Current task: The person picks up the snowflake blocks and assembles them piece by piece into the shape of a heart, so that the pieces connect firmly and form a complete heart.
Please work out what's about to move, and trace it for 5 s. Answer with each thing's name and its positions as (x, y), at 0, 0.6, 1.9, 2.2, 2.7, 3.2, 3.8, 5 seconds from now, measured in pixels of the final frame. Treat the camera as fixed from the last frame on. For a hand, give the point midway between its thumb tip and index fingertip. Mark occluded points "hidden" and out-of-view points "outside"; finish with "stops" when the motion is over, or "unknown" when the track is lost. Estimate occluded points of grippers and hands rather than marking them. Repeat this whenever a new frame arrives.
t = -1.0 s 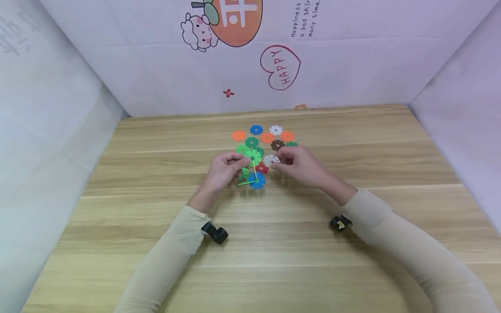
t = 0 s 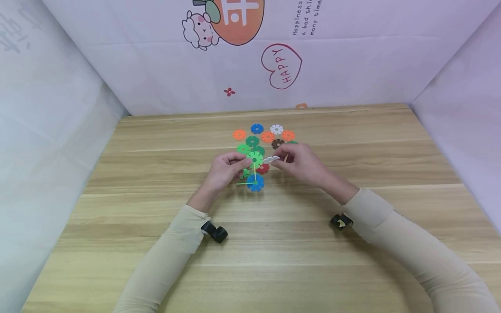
brown snowflake block: (278, 143) (278, 143) (278, 143) (278, 143) (278, 143) (278, 143) (277, 144) (279, 160)
right hand: (277, 163) (275, 164) (275, 166) (276, 166) (274, 166) (285, 166) (283, 143) (288, 164)

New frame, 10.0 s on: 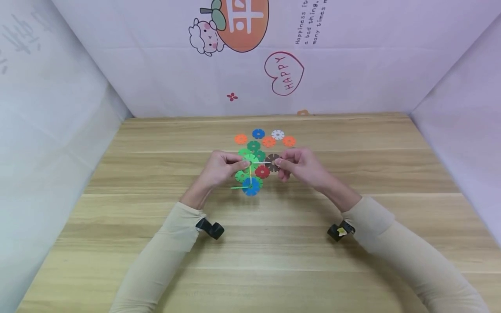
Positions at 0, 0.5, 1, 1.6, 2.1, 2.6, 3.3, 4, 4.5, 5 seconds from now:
snowflake block assembly: (250, 174) (250, 173) (245, 171) (247, 172) (267, 155) (278, 141) (278, 142) (272, 140) (267, 140) (267, 140)
white snowflake block: (263, 163) (261, 162) (260, 163) (262, 173) (281, 159) (291, 150) (290, 150) (283, 150) (277, 151) (276, 152)
brown snowflake block: (274, 163) (272, 162) (269, 165) (269, 179) (285, 170) (290, 162) (289, 160) (282, 161) (275, 162) (275, 163)
light green snowflake block: (257, 182) (257, 182) (257, 182) (257, 182) (257, 182) (259, 183) (257, 183) (264, 171) (267, 169) (267, 168)
left hand: (253, 165) (253, 164) (251, 161) (255, 160) (242, 154) (264, 184) (262, 182) (268, 176) stops
right hand: (281, 167) (279, 166) (277, 171) (279, 182) (294, 174) (299, 168) (298, 165) (291, 166) (285, 167) (281, 169)

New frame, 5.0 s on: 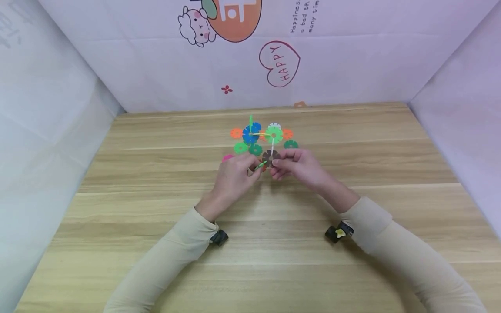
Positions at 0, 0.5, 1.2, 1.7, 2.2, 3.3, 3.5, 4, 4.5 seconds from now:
snowflake block assembly: (263, 135) (261, 136) (261, 133) (261, 133) (255, 131) (276, 130) stops
white snowflake block: (272, 147) (271, 149) (272, 144) (273, 143) (269, 140) (290, 138) stops
brown snowflake block: (271, 158) (269, 160) (270, 156) (273, 155) (270, 151) (289, 149) stops
light green snowflake block: (262, 163) (264, 163) (262, 161) (267, 161) (266, 159) (283, 159) stops
left hand: (265, 169) (265, 169) (261, 168) (269, 171) (267, 170) (246, 170) stops
right hand: (278, 164) (275, 166) (276, 162) (279, 162) (277, 158) (295, 155) stops

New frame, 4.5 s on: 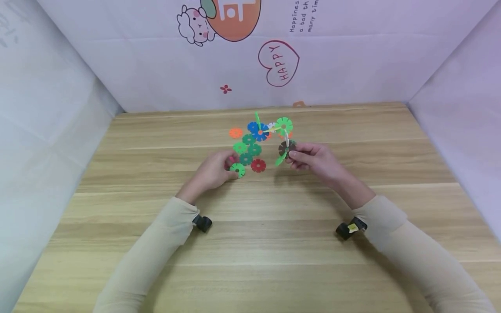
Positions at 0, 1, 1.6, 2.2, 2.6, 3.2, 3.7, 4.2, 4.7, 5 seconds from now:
snowflake block assembly: (272, 130) (267, 126) (264, 128) (262, 131) (261, 131) (259, 130) (256, 128) (261, 124) (276, 118) (282, 119)
white snowflake block: (287, 138) (282, 134) (278, 137) (276, 139) (276, 138) (273, 137) (271, 134) (277, 130) (290, 123) (297, 124)
brown snowflake block: (287, 149) (280, 146) (277, 148) (275, 150) (275, 151) (273, 150) (273, 145) (279, 141) (292, 134) (298, 135)
light green snowflake block: (281, 159) (272, 157) (269, 160) (269, 161) (269, 160) (268, 160) (267, 156) (271, 153) (286, 146) (293, 147)
light green snowflake block: (238, 170) (261, 171) (261, 169) (262, 169) (261, 168) (261, 168) (261, 165) (266, 162) (280, 156) (285, 156)
left hand: (245, 169) (265, 175) (265, 172) (266, 171) (265, 170) (264, 170) (265, 168) (270, 164) (261, 169) (261, 165)
right hand: (294, 155) (286, 152) (283, 154) (281, 155) (280, 155) (279, 155) (275, 163) (274, 166) (289, 159) (295, 159)

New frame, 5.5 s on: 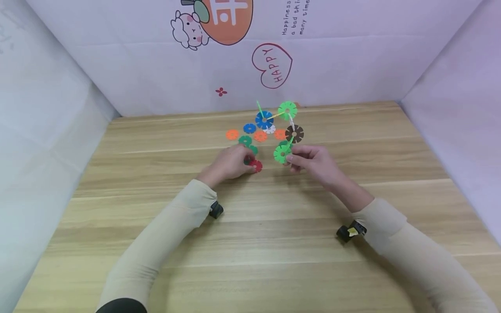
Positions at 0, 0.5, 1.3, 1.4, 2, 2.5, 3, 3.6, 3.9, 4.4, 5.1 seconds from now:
snowflake block assembly: (277, 118) (277, 117) (272, 117) (271, 117) (265, 116) (269, 117) (270, 116) (266, 118) (265, 117) (265, 117) (259, 118)
white snowflake block: (292, 123) (292, 122) (287, 122) (285, 122) (279, 121) (281, 124) (283, 123) (280, 125) (279, 124) (278, 124) (274, 122)
brown snowflake block: (294, 134) (294, 133) (290, 133) (288, 133) (282, 133) (282, 136) (284, 135) (281, 137) (280, 136) stops
light green snowflake block: (289, 144) (289, 144) (285, 143) (283, 143) (275, 142) stops
light green snowflake block: (283, 154) (283, 154) (278, 152) (276, 152) (269, 152) stops
right hand: (293, 156) (292, 156) (287, 154) (285, 154) (277, 154) (274, 157) stops

